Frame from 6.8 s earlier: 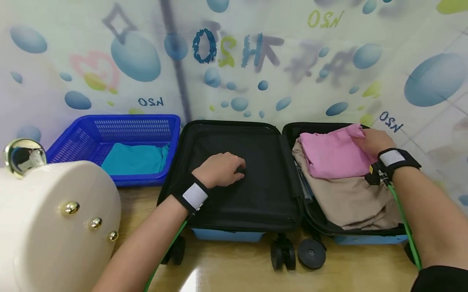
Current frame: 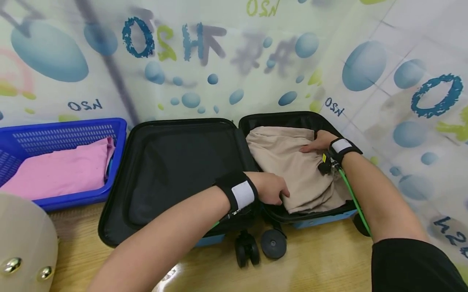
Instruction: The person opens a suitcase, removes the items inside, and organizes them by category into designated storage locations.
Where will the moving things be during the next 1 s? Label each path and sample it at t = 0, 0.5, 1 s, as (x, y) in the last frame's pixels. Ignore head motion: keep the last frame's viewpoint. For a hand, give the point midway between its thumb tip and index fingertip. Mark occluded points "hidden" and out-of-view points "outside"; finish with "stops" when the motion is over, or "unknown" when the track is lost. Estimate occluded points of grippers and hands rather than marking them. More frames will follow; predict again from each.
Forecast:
beige folded shorts: (294, 167) (297, 167) (303, 146)
left hand: (292, 199) (288, 195) (280, 174)
right hand: (313, 146) (316, 146) (324, 116)

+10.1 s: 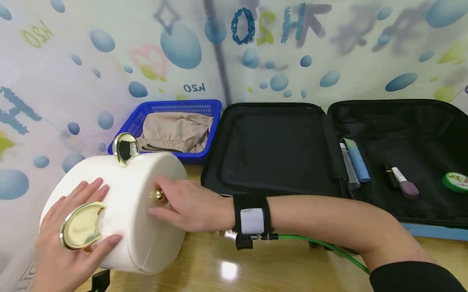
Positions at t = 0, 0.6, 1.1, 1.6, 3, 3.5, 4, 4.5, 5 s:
cream arched top drawer with gold knob: (154, 195) (168, 202) (171, 203) stops
blue-green gradient tube: (357, 160) (357, 160) (357, 160) (357, 160) hidden (146, 210) (149, 217) (161, 207) (161, 207)
right hand: (163, 201) (188, 195) (198, 198) (233, 191) unknown

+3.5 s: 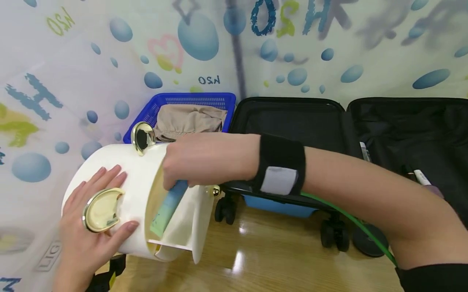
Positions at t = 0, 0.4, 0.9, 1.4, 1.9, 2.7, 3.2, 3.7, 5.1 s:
blue-green gradient tube: (169, 207) (170, 212) (180, 202) stops
clear bottle with white cap: (365, 152) (365, 152) (365, 152) (365, 152) (373, 161) (282, 146) (186, 177) (191, 206) (169, 192)
right hand: (193, 183) (182, 183) (219, 155) unknown

